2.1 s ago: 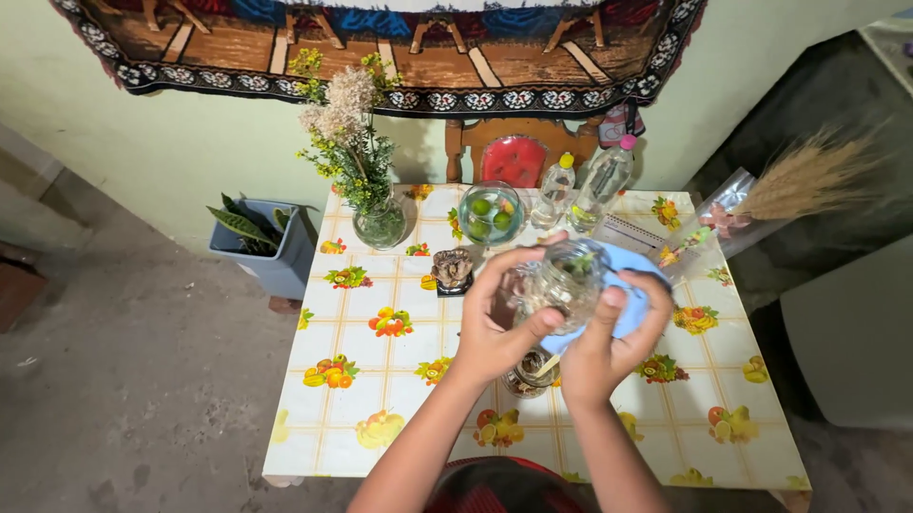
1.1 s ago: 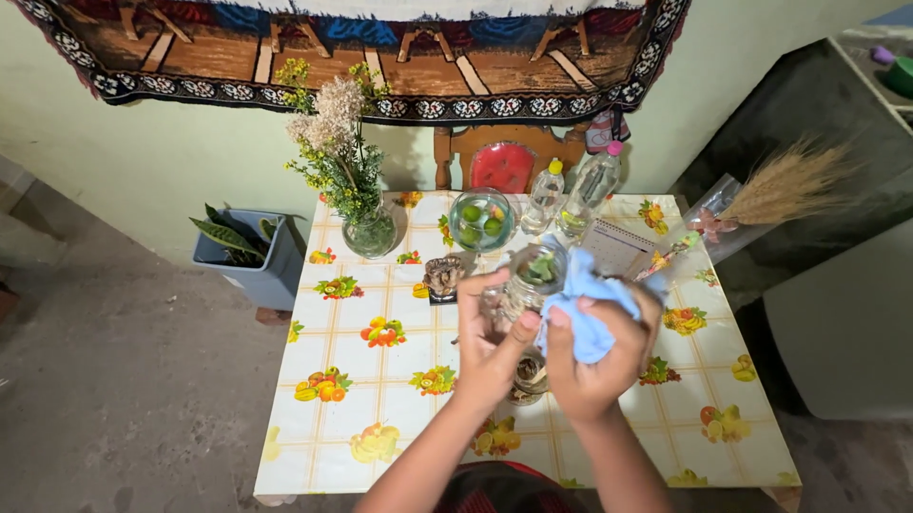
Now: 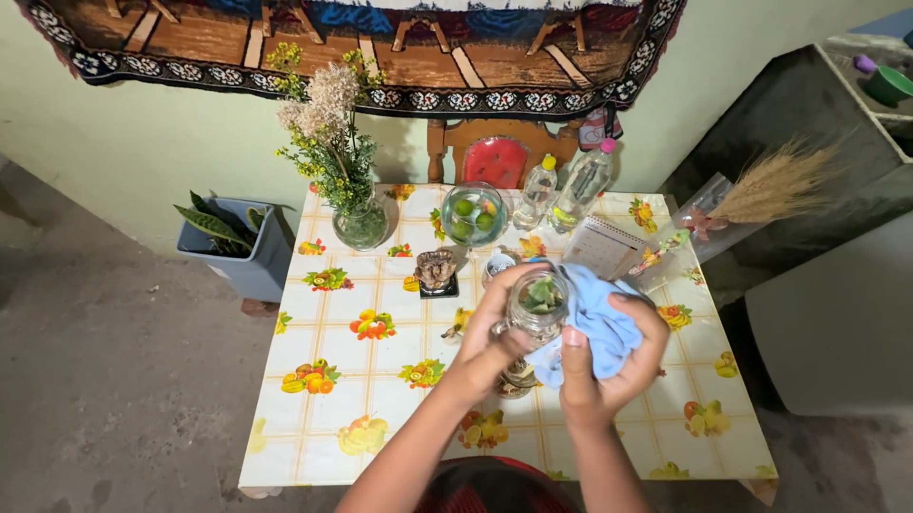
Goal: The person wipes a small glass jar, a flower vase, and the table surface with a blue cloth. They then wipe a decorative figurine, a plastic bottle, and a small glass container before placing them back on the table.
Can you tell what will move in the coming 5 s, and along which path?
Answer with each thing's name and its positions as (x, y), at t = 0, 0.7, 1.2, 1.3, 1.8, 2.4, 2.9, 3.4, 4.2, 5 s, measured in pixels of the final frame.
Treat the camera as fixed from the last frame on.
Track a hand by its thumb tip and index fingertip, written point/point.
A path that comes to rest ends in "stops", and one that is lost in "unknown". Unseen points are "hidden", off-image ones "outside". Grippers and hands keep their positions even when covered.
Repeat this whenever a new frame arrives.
small glass jar with plant sprig: (536, 305) (540, 283) (515, 295) (516, 308) (525, 335) (537, 341) (535, 305) (526, 312) (504, 324) (506, 335)
light blue cloth: (592, 325) (590, 319) (556, 340) (547, 361) (554, 401) (546, 419) (524, 397) (587, 311) (549, 303) (544, 310)
left hand: (524, 336)/(539, 269) (522, 316)/(518, 247) (479, 313)/(506, 257) (504, 337)/(514, 270) (560, 378)/(543, 305) (551, 388)/(564, 323) (559, 348)/(536, 266) (532, 339)/(536, 276) (511, 327)/(510, 281) (527, 353)/(516, 299)
right hand: (572, 332)/(622, 299) (541, 323)/(589, 311) (549, 344)/(580, 317) (573, 336)/(583, 306) (572, 324)/(544, 310) (594, 341)/(538, 319) (566, 342)/(544, 316) (591, 317)/(639, 272) (520, 335)/(535, 289) (536, 309)/(543, 281)

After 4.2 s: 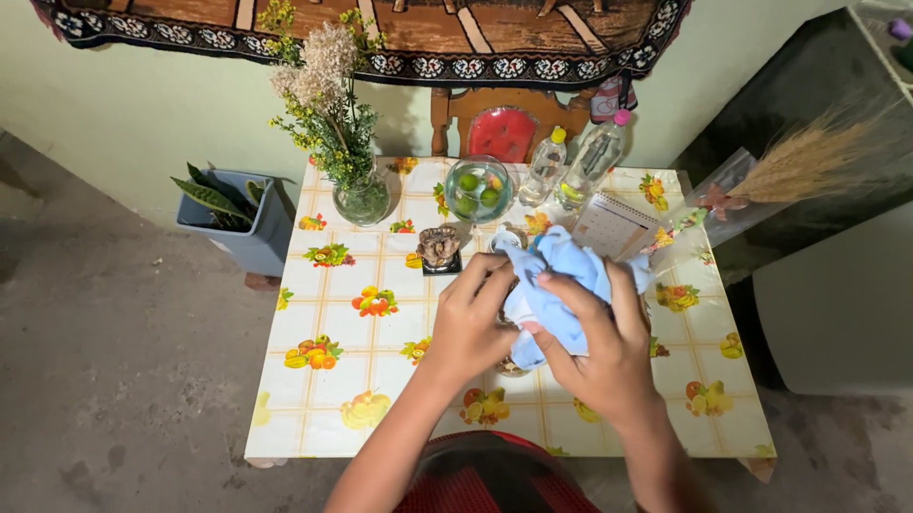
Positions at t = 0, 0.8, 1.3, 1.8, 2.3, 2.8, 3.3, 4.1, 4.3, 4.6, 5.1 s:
small glass jar with plant sprig: (511, 311) (513, 322) (517, 318) (522, 322) (534, 322) (510, 313) (410, 306) (447, 354) stops
light blue cloth: (561, 292) (555, 299) (557, 315) (582, 336) (612, 344) (604, 354) (575, 365) (472, 439) (474, 437) (477, 440) (488, 429)
left hand: (518, 313)/(519, 266) (535, 340)/(524, 285) (525, 330)/(517, 282) (534, 343)/(523, 291) (539, 350)/(534, 292) (529, 338)/(510, 284) (431, 321)/(404, 288) (459, 364)/(443, 341) (461, 371)/(446, 343) (458, 374)/(443, 338) (462, 417)/(449, 380)
right hand: (529, 324)/(546, 278) (546, 297)/(555, 269) (550, 328)/(556, 293) (581, 334)/(576, 306) (627, 343)/(616, 301) (609, 353)/(590, 320) (596, 358)/(587, 325) (474, 432)/(472, 409) (472, 433)/(472, 414) (475, 435)/(478, 417) (509, 409)/(498, 399)

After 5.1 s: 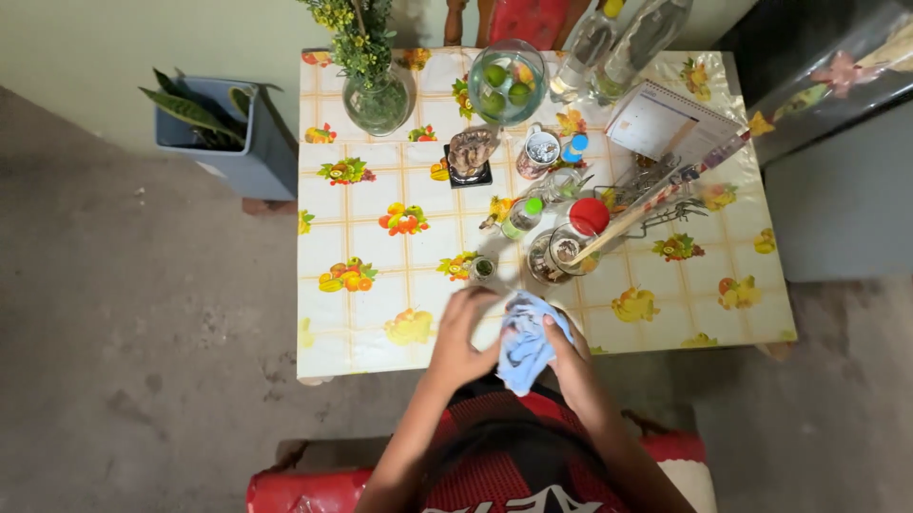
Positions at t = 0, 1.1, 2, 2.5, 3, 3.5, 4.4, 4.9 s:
light blue cloth: (528, 339) (509, 391) (466, 296) (487, 280) (488, 278) (480, 282) (478, 285) (471, 300)
glass vase with flowers: (378, 97) (378, 97) (378, 97) (378, 97) (356, 95) (364, 104) (380, 194) (388, 211)
left hand: (508, 332)/(492, 297) (485, 360)/(483, 364) (363, 245)/(366, 236) (377, 144)/(346, 122) (377, 100)/(356, 89) (336, 105)/(353, 87) (366, 168)/(393, 168) (376, 187)/(394, 185)
right hand: (550, 319)/(535, 310) (518, 361)/(497, 348) (487, 282)/(472, 275) (505, 264)/(487, 264) (502, 265)/(491, 263) (495, 275)/(488, 274) (496, 270)/(483, 267) (507, 282)/(478, 274)

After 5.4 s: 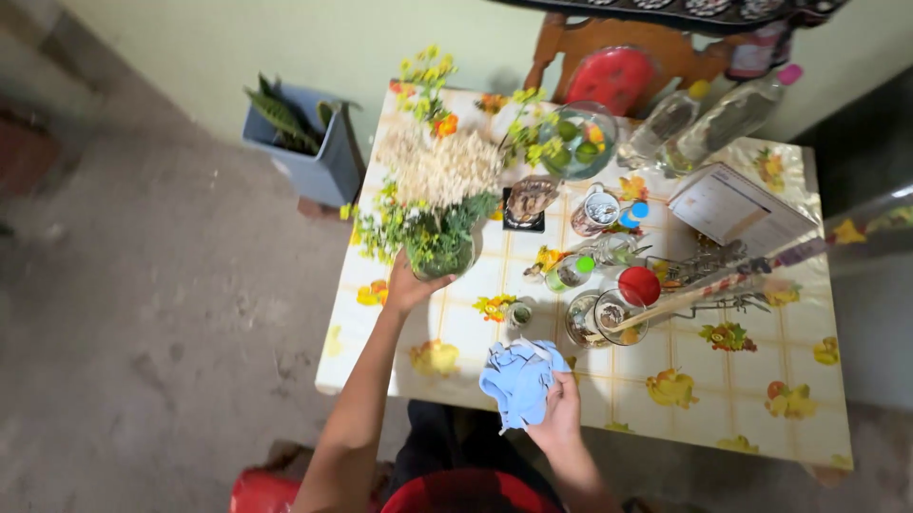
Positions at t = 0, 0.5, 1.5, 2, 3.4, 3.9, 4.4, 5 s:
light blue cloth: (521, 380) (474, 351) (472, 243) (465, 265) (470, 237) (467, 253) (457, 261) (469, 254)
left hand: (453, 278)/(430, 241) (426, 291)/(405, 269) (405, 257)/(403, 228) (416, 275)/(402, 233) (423, 263)/(398, 225) (424, 264)/(403, 225) (430, 270)/(401, 231) (371, 303)/(354, 277)
right hand: (555, 366)/(529, 349) (490, 339)/(480, 332) (475, 238)/(481, 234) (458, 263)/(474, 258) (462, 234)/(471, 236) (464, 252)/(480, 247) (454, 263)/(463, 260) (456, 257)/(470, 252)

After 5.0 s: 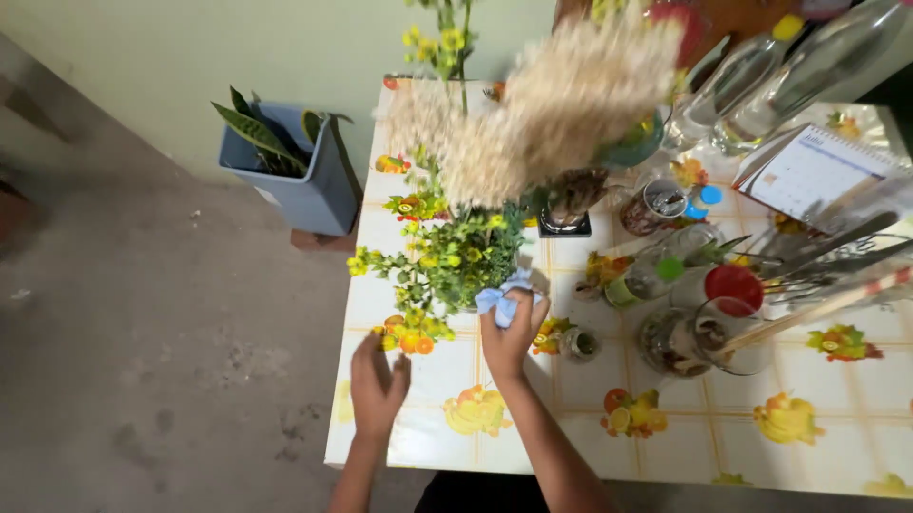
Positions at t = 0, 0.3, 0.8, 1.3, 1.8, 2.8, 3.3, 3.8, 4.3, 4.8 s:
light blue cloth: (506, 299) (413, 380) (387, 318) (458, 241) (469, 241) (443, 252) (440, 277) (453, 263) (472, 307) (463, 365)
glass vase with flowers: (464, 278) (464, 278) (498, 295) (502, 292) (515, 291) (473, 271) (498, 287) (505, 300) (503, 301) (506, 366)
left hand: (398, 363)/(376, 335) (438, 382)/(423, 362) (387, 311)/(370, 297) (462, 251)/(453, 218) (459, 231)/(455, 217) (450, 267)/(442, 233) (429, 272)/(430, 257) (445, 250)/(450, 236) (478, 315)/(468, 280) (469, 370)/(488, 310)
right hand: (491, 305)/(508, 297) (443, 375)/(432, 359) (524, 304)/(521, 289) (563, 339)/(577, 325) (558, 345)/(559, 340) (557, 335)/(551, 324) (548, 350)/(553, 348) (541, 358)/(548, 354) (555, 349)/(560, 334) (539, 396)/(552, 372)

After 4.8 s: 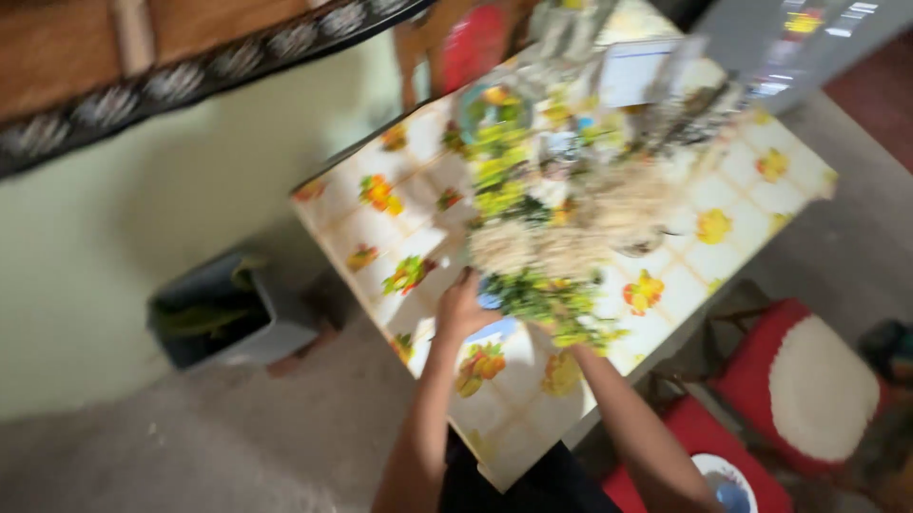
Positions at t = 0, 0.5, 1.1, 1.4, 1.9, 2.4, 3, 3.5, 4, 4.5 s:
light blue cloth: (492, 313) (475, 347) (541, 381) (600, 389) (685, 349) (705, 288) (695, 241) (711, 266) (659, 379) (539, 322)
glass vase with flowers: (516, 292) (494, 321) (565, 345) (637, 366) (719, 313) (738, 256) (714, 212) (704, 207) (714, 208) (714, 208)
left hand: (499, 312)/(479, 267) (492, 321)/(487, 296) (553, 355)/(554, 317) (624, 379)/(604, 360) (724, 339)/(702, 317) (736, 273)/(717, 254) (727, 224)/(704, 214) (741, 248)/(703, 231) (648, 360)/(626, 350) (541, 359)/(526, 354)
right hand: (544, 295)/(539, 274) (518, 318)/(518, 288) (604, 319)/(583, 310) (677, 337)/(655, 323) (788, 314)/(766, 296) (832, 304)/(822, 284) (732, 206)/(733, 188) (731, 219)/(731, 193) (686, 371)/(656, 358) (567, 322)/(562, 304)

